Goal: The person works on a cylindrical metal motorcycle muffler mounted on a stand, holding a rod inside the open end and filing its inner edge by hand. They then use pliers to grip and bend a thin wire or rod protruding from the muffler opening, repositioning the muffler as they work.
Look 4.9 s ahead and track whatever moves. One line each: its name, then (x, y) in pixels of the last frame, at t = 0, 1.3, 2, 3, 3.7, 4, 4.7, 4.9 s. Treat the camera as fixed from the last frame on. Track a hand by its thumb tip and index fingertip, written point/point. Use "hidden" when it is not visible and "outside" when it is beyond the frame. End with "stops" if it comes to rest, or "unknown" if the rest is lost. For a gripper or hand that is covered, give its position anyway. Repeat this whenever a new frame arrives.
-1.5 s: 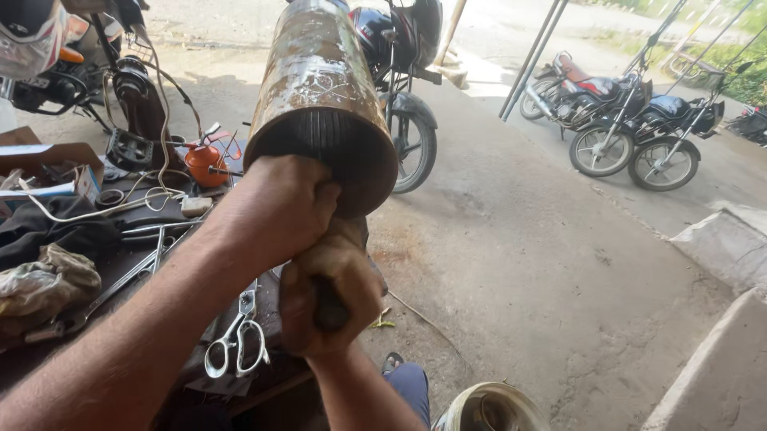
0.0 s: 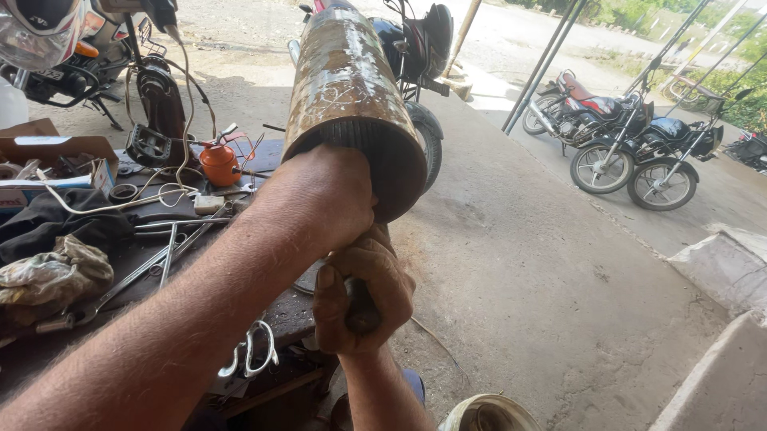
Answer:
long metal file with dark handle: (360, 295) (380, 247) (378, 286) (382, 275) (374, 256) (363, 267) (366, 272) (371, 266)
left hand: (365, 210)/(345, 213) (305, 169)/(281, 95) (312, 175)/(288, 120) (335, 223)/(355, 186) (335, 209)/(348, 165) (335, 214)/(346, 174) (340, 217)/(349, 175) (341, 216)/(349, 175)
right hand: (336, 270)/(333, 268) (363, 330)/(369, 322) (348, 272)/(356, 264) (352, 259)/(355, 261) (342, 244)/(349, 243) (336, 253)/(343, 254) (339, 256)/(347, 258) (346, 253)/(352, 254)

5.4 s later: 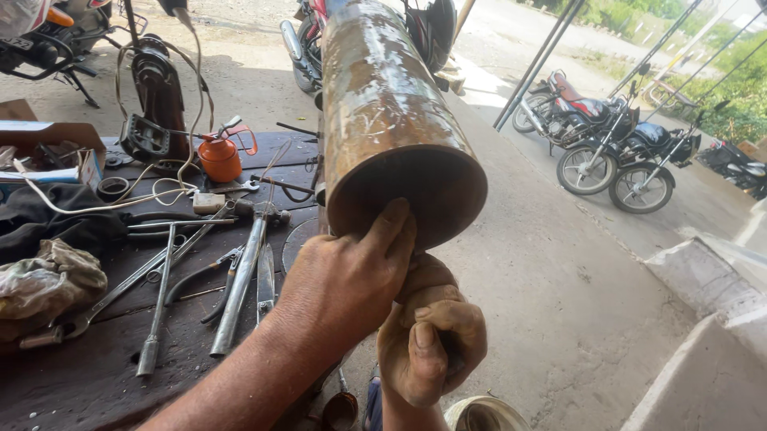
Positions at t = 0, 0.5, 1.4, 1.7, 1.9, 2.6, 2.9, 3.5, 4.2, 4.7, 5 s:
long metal file with dark handle: (446, 342) (437, 339) (455, 313) (446, 303) (449, 325) (455, 387) (444, 390) (482, 362) (444, 285) outside (397, 315)
left hand: (387, 257)/(401, 217) (386, 260)/(394, 212) (389, 241)/(391, 223) (400, 238)/(398, 217) (392, 247)/(388, 216) (410, 201)/(386, 202) (385, 185)/(364, 183) (369, 175)/(355, 174) (421, 204)/(406, 211) (406, 229)/(396, 230) (385, 236)/(366, 222)
right hand: (422, 331)/(420, 318) (411, 328)/(411, 320) (423, 293)/(424, 277) (419, 283)/(416, 274) (414, 310)/(416, 294) (421, 358)/(427, 349) (408, 355)/(423, 350) (425, 336)/(431, 339) (464, 408)/(449, 356) (332, 401)/(345, 405) (295, 397)/(321, 411)

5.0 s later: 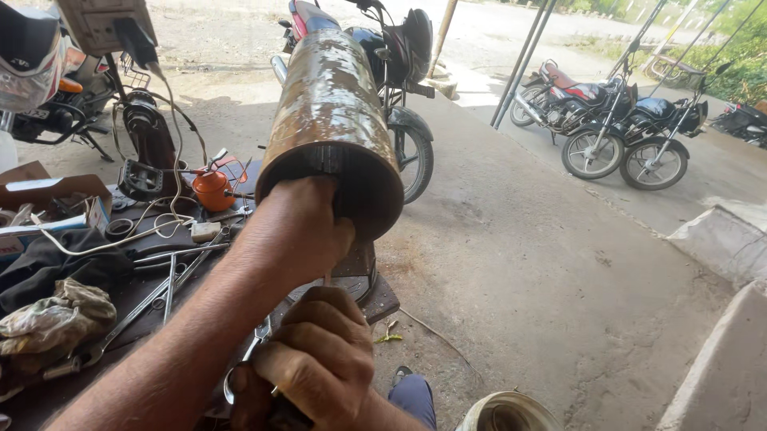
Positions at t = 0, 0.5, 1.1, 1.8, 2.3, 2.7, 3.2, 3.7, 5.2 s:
long metal file with dark handle: (328, 279) (320, 291) (340, 376) (349, 398) (349, 399) (356, 401) (391, 381) (348, 270) (417, 294)
left hand: (342, 223)/(327, 215) (338, 234)/(320, 208) (342, 209)/(326, 219) (349, 217)/(338, 217) (352, 224)/(343, 218) (345, 214)/(342, 213) (364, 203)/(344, 195) (305, 222)/(252, 159) (341, 234)/(287, 168)
right hand: (239, 352)/(261, 361) (220, 411)/(260, 405) (287, 339)/(304, 341) (298, 350)/(316, 358) (305, 359)/(316, 368) (307, 365)/(320, 370) (344, 354)/(355, 344) (351, 371)/(365, 374) (393, 288)/(386, 279)

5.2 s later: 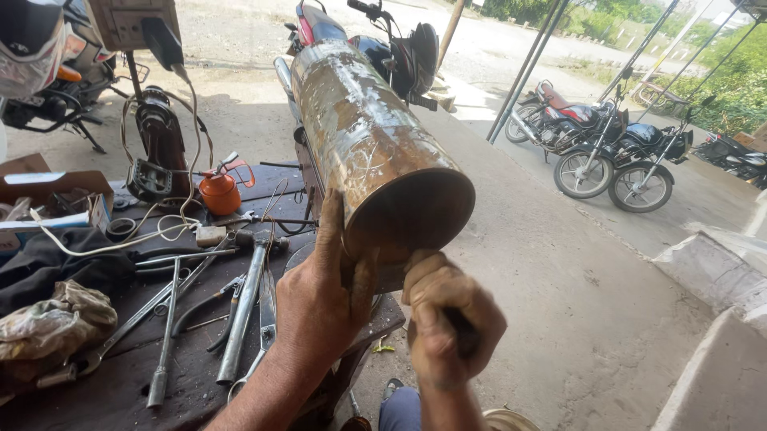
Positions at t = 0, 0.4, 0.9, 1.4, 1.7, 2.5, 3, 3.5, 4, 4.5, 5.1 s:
rusty metal cylinder: (378, 148) (379, 153) (392, 155) (396, 156) (396, 156) (402, 153) (401, 157) (389, 155) (382, 158) (384, 161) (396, 163)
long metal file with dark handle: (455, 323) (461, 337) (440, 321) (440, 326) (437, 272) (437, 305) (453, 272) (443, 326) (447, 285) (448, 277) (461, 291)
left hand: (369, 256)/(323, 189) (368, 262)/(323, 194) (373, 270)/(344, 200) (379, 276)/(406, 240) (375, 285)/(412, 236) (361, 211)/(366, 135) (362, 218)/(347, 142) (357, 228)/(329, 164) (358, 229)/(330, 163) (357, 222)/(333, 160) (369, 219)/(382, 131)
right hand: (432, 316)/(422, 306) (441, 327)/(432, 324) (412, 306)/(409, 296) (414, 313)/(410, 304) (464, 334)/(459, 326) (413, 279)/(402, 274) (463, 330)/(465, 320) (421, 305)/(415, 293) (425, 267)/(415, 268) (507, 370)/(497, 358) (434, 266)/(423, 266)

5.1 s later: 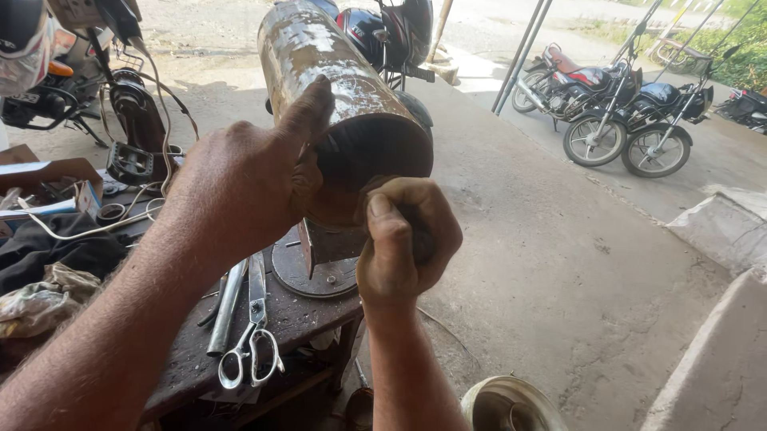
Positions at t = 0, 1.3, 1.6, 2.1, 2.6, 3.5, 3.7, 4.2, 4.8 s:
rusty metal cylinder: (342, 110) (334, 113) (326, 110) (324, 110) (319, 107) (330, 112) stops
long metal file with dark handle: (417, 239) (390, 261) (403, 228) (392, 236) (406, 226) (383, 223) (376, 216) (369, 206) (363, 231)
left hand: (320, 172)/(323, 76) (315, 188)/(275, 125) (317, 197)/(280, 129) (317, 203)/(286, 137) (317, 197)/(282, 129) (311, 193)/(279, 136) (314, 185)/(281, 129) (309, 174)/(306, 83) (306, 177)/(302, 90)
right hand: (388, 216)/(378, 216) (358, 237)/(360, 235) (374, 212)/(364, 209) (362, 214)/(362, 214) (371, 213)/(369, 212) (437, 299)/(430, 283) (413, 279)/(405, 262) (401, 265)/(396, 249) (383, 303)/(377, 284)

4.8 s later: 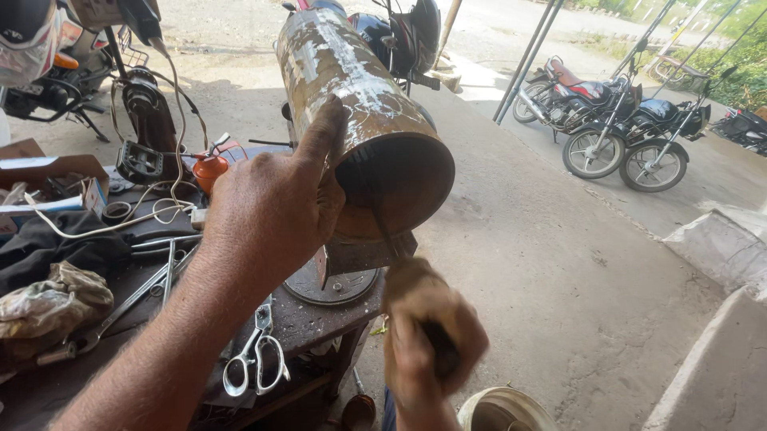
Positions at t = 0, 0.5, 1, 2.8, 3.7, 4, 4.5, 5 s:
rusty metal cylinder: (362, 122) (362, 120) (359, 122) (346, 114) (343, 108) (339, 113) stops
long metal file with dark handle: (391, 244) (435, 258) (481, 281) (463, 261) (417, 235) (408, 224) (389, 218) (435, 238)
left hand: (329, 185)/(330, 99) (332, 191)/(302, 126) (308, 196)/(282, 125) (300, 169)/(328, 104) (328, 147)/(361, 90) (332, 169)/(329, 94) (335, 135)/(387, 95) (322, 188)/(349, 92)
right hand: (413, 318)/(403, 297) (499, 365)/(470, 341) (739, 340)/(703, 332) (572, 320)/(591, 352) (486, 355)/(473, 324) (461, 313)/(453, 283) (433, 308)/(427, 279) (401, 207)/(387, 206)

